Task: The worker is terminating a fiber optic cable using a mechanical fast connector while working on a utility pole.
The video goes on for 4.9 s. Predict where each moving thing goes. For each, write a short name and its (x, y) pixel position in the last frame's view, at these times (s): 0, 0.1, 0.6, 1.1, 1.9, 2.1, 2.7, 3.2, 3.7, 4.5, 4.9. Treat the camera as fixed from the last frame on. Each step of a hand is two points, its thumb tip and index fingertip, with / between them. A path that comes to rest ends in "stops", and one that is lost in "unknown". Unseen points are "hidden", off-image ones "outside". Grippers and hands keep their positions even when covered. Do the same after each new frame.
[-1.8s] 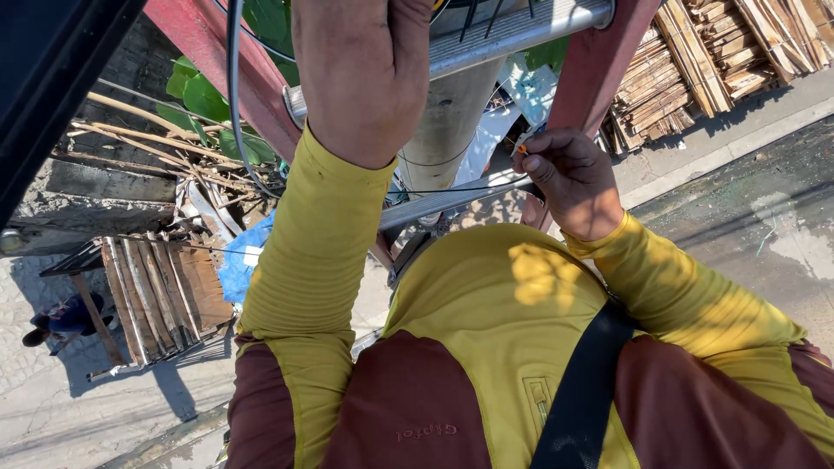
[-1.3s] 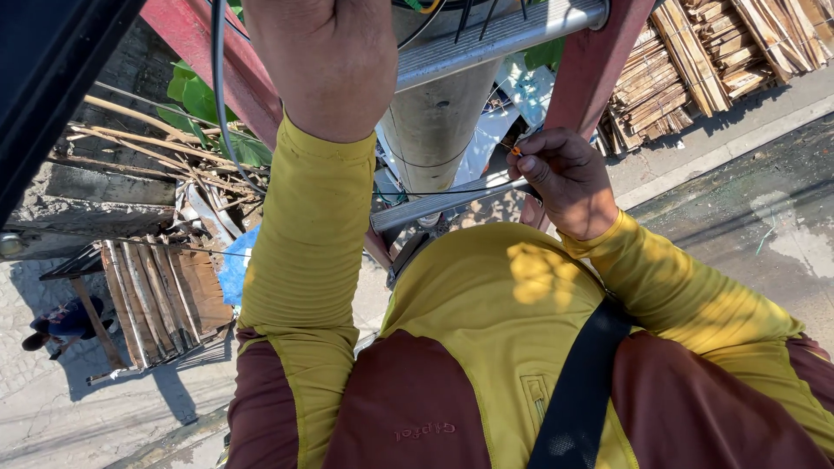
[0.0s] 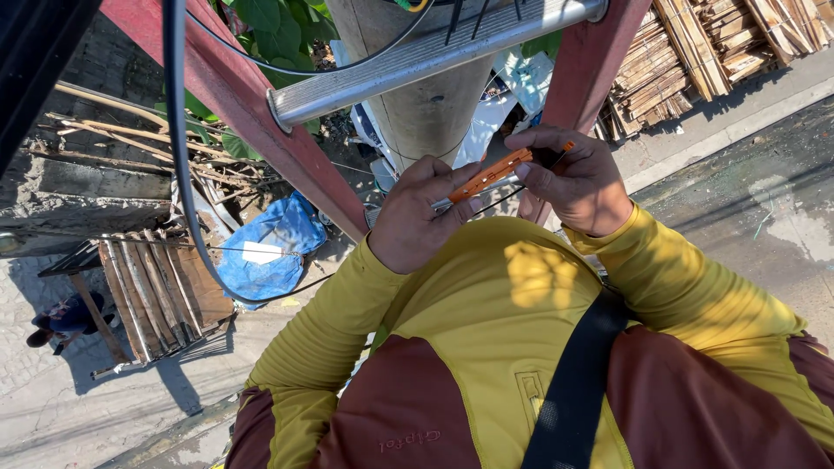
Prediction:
orange fiber holder: (490, 175) (485, 177) (465, 168) (460, 154) (466, 153) (466, 149) (465, 152) (467, 160) (467, 156) (470, 164) (473, 159)
black fiber optic cable: (326, 278) (326, 276) (327, 234) (325, 248) (326, 246) (328, 222) (329, 233) (331, 273) (332, 231) (331, 228) (332, 248)
left hand: (475, 205)/(477, 163) (479, 204)/(481, 166) (471, 174)/(467, 165) (458, 157)/(457, 137) (460, 160)/(458, 129) (463, 163)/(463, 131) (465, 166)/(463, 139) (462, 168)/(464, 145) (469, 165)/(470, 148) (478, 176)/(478, 158) (472, 163)/(472, 147)
right hand: (522, 171)/(514, 145) (521, 174)/(509, 149) (518, 166)/(496, 124) (533, 149)/(498, 116) (499, 175)/(492, 167) (495, 177)/(488, 167) (491, 177)/(493, 167) (484, 185)/(480, 162) (486, 182)/(481, 177) (487, 182)/(483, 180) (484, 184)/(474, 180)

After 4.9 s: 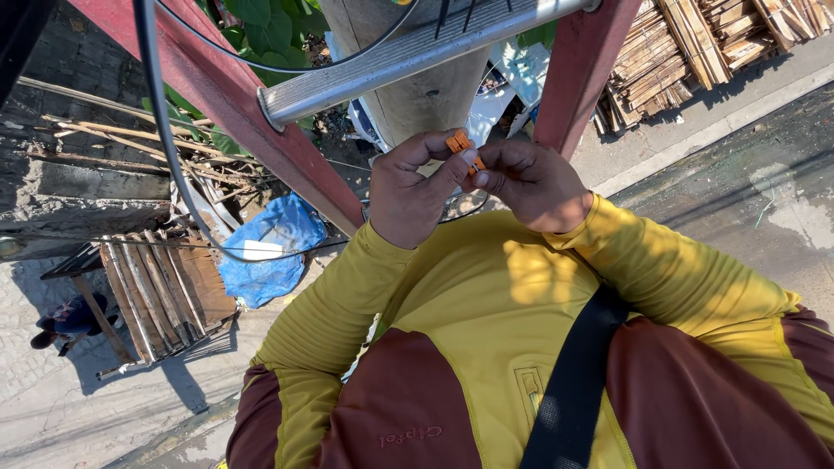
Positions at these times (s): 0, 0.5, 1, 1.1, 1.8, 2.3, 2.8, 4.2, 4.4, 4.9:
orange fiber holder: (467, 152) (465, 138) (433, 142) (410, 115) (389, 98) (383, 89) (386, 88) (381, 96) stops
black fiber optic cable: (326, 245) (326, 238) (233, 308) (232, 310) (176, 286) (189, 327) (190, 326) (190, 321) stops
black sling bag: hidden hidden (656, 297) (656, 297) (658, 299) (453, 233) (518, 224) (514, 241) (549, 224) (534, 239)
left hand: (465, 156)/(465, 140) (468, 149)/(478, 132) (430, 140)/(440, 134) (413, 129)/(416, 119) (388, 113)/(383, 100) (380, 105)/(377, 95) (378, 105)/(379, 90) (375, 109)/(373, 102) stops
right hand: (479, 177)/(469, 173) (473, 169)/(461, 164) (629, 242)/(641, 210) (660, 286)/(669, 259) (670, 265)/(631, 224) (491, 229)/(425, 204) (505, 199)/(501, 173) (585, 293)/(609, 281) (634, 223)/(676, 218) (591, 216)/(585, 195)

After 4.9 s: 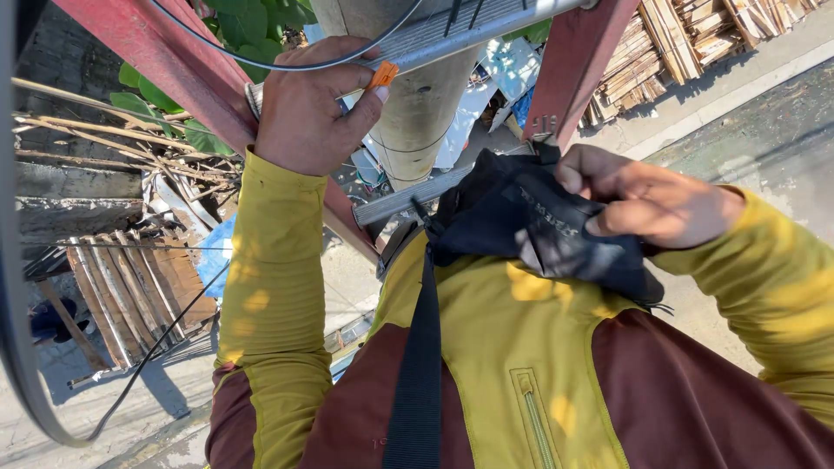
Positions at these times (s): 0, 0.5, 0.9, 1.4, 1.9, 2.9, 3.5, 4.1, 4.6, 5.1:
orange fiber holder: (382, 77) (378, 80) (380, 76) (381, 87) (381, 84) (491, 152) (549, 153) (507, 95) (523, 93) (558, 105)
black fiber optic cable: (185, 310) (180, 313) (184, 307) (181, 322) (176, 311) (218, 292) (227, 224) (206, 272) (211, 302) (234, 279)
black sling bag: (541, 224) (519, 217) (530, 227) (510, 224) (525, 160) (517, 199) (544, 205) (533, 216) (517, 206) (540, 194)
left hand: (381, 88)/(377, 76) (377, 90)/(373, 78) (378, 96)/(373, 84) (379, 97)/(371, 87) (380, 104)/(369, 92) (492, 167)/(485, 152) (523, 184)/(526, 154) (502, 139)/(491, 102) (513, 136)/(509, 93) (539, 149)/(536, 106)
right hand: (597, 200)/(591, 179) (577, 211)/(588, 204) (590, 287)/(551, 280) (516, 256)/(524, 198) (538, 210)/(539, 186) (543, 209)/(535, 193) (539, 247)/(546, 214) (547, 281)/(532, 279) (537, 231)/(531, 226) (551, 209)/(547, 198)

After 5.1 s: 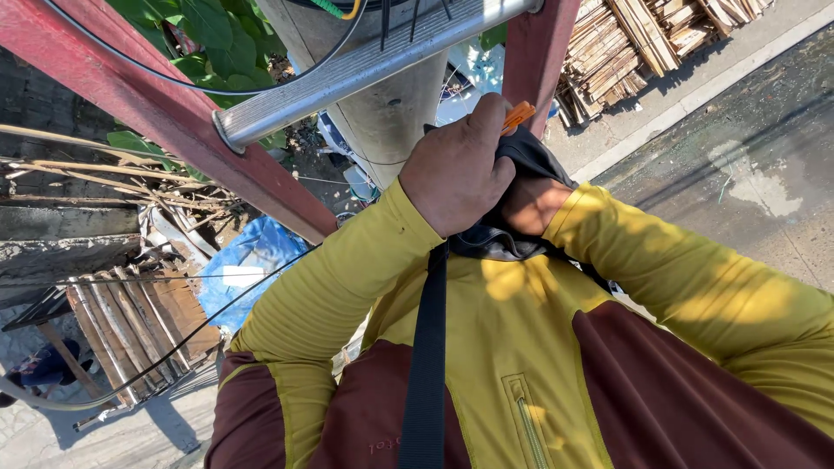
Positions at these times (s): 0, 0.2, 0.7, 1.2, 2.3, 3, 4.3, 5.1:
orange fiber holder: (516, 117) (519, 114) (486, 113) (458, 152) (447, 173) (471, 179) (453, 202) (457, 209)
black fiber optic cable: (222, 310) (217, 297) (212, 334) (220, 318) (220, 347) (220, 331) (206, 361) (215, 338)
black sling bag: (511, 202) (508, 203) (505, 207) (499, 218) (527, 238) stops
black fiber cleaver: hidden hidden (493, 221) (559, 208) (537, 112) (470, 139) (439, 163) (438, 174)
left hand: (504, 159)/(496, 119) (507, 159)/(500, 115) (488, 159)/(474, 119) (475, 195)/(463, 160) (443, 171)/(466, 183) (466, 184)/(476, 206) (459, 191)/(453, 164) (463, 199)/(457, 171)
right hand: (528, 213)/(522, 204) (520, 218)/(514, 205) (530, 213)/(530, 198) (592, 195)/(609, 164) (563, 134)/(545, 91) (504, 178)/(499, 100) (500, 179)/(523, 141) (512, 180)/(492, 163)

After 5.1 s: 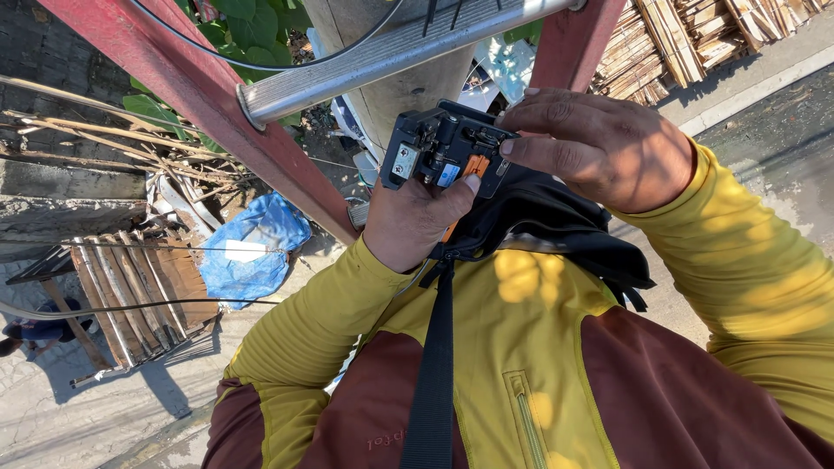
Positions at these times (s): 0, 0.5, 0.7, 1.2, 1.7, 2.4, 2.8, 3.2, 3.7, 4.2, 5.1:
orange fiber holder: (465, 191) (468, 190) (466, 190) hidden hidden (455, 221) hidden hidden hidden (463, 231) (442, 112)
black fiber optic cable: (208, 300) (209, 288) (208, 285) (213, 308) (217, 305) (217, 296) (219, 295) (219, 295) (219, 292) (220, 291) (257, 293)
black fiber cleaver: (450, 152) (455, 149) (451, 147) (443, 156) (444, 156) (443, 155) (445, 154) (447, 155) (449, 156) (473, 165) (501, 152)
left hand: (472, 181)/(469, 151) (475, 179)/(470, 143) (472, 179)/(472, 153) (478, 170)/(478, 153) (479, 172)/(478, 150) (476, 169)/(479, 152) (477, 169)/(476, 150) (479, 169)/(477, 152) (480, 169)/(484, 154) (493, 187)/(500, 162) (449, 119)/(455, 111)
right hand: (525, 165)/(507, 143) (523, 168)/(511, 135) (522, 169)/(509, 137) (529, 185)/(503, 155) (526, 189)/(490, 161) (533, 184)/(508, 158) (529, 183)/(492, 153) (529, 180)/(497, 154) (531, 175)/(525, 150) (534, 224)/(510, 91) (527, 190)/(505, 110)

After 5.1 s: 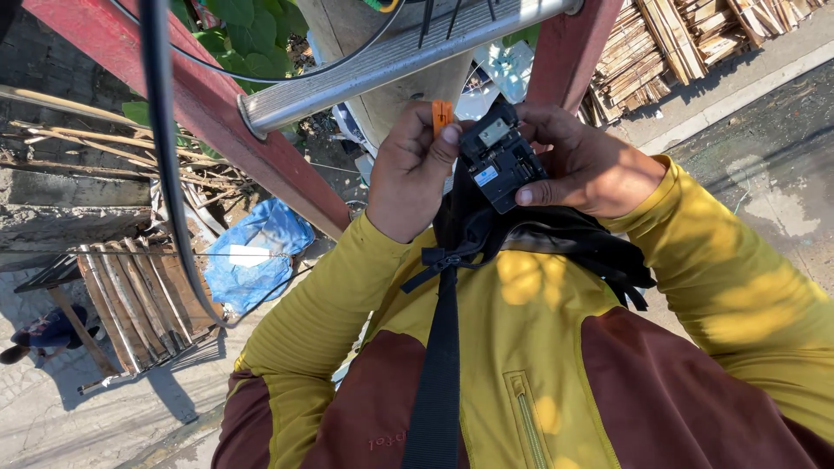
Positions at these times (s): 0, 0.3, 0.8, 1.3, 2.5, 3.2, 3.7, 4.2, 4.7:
orange fiber holder: (442, 121) (481, 164) (504, 158) (528, 139) (530, 141) (506, 157) (508, 146) (499, 145) (500, 152)
black fiber optic cable: (261, 302) (264, 234) (245, 266) (253, 257) (262, 237) (235, 273) (264, 218) (274, 223) (282, 202)
black sling bag: (541, 232) (541, 232) (541, 232) (542, 202) (558, 208) (537, 227) stops
black fiber cleaver: (500, 159) (520, 181) (617, 172) (574, 240) hidden hidden hidden hidden hidden
left hand: (449, 127)/(454, 120) (497, 174)/(495, 151) (510, 212)/(512, 121) (522, 172)/(540, 80) (537, 173)/(531, 64) (507, 173)/(504, 65) (486, 179)/(483, 143) (482, 180)/(474, 140) (475, 177)/(472, 159)
right hand: (527, 197)/(504, 118) (580, 145)/(508, 148) (658, 176)/(607, 120) (599, 254)/(579, 205) (540, 225)/(530, 198) (531, 179)/(505, 136) (524, 155)/(508, 127) (509, 158)/(500, 125) (509, 165)/(501, 130)

